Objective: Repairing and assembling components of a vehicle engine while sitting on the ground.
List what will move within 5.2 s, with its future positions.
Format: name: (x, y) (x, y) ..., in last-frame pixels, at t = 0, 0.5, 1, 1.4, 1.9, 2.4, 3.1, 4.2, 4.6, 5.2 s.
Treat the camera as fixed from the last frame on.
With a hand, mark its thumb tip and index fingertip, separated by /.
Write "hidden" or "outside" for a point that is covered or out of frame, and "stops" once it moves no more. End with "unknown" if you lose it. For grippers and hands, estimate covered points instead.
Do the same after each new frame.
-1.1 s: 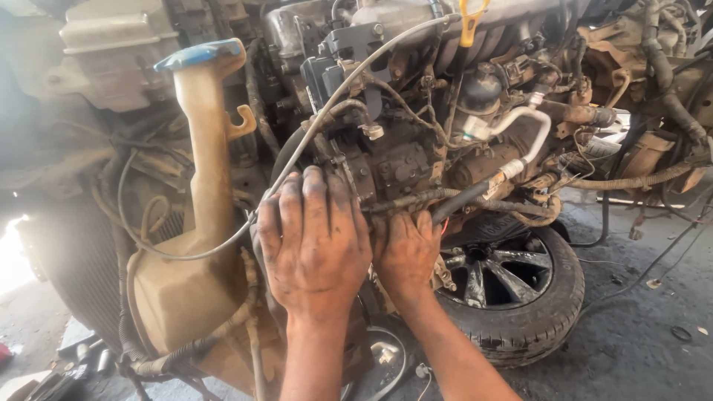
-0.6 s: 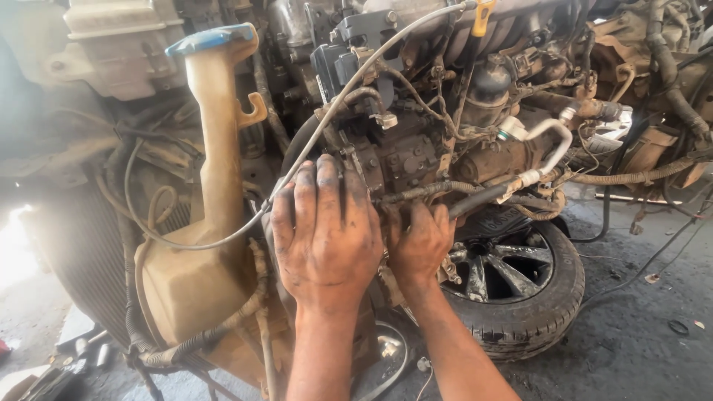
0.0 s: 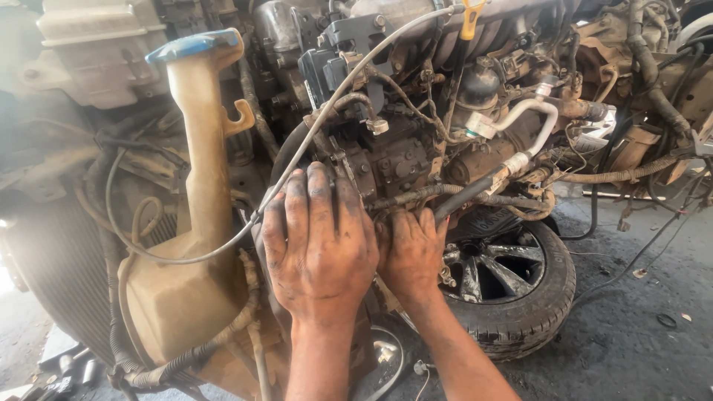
right hand: (381, 226)/(391, 213) (380, 215)/(394, 225) (377, 220)/(382, 211) (379, 224)/(381, 211) (378, 217)/(387, 211) (379, 210)/(389, 210) (383, 218)/(383, 207) stops

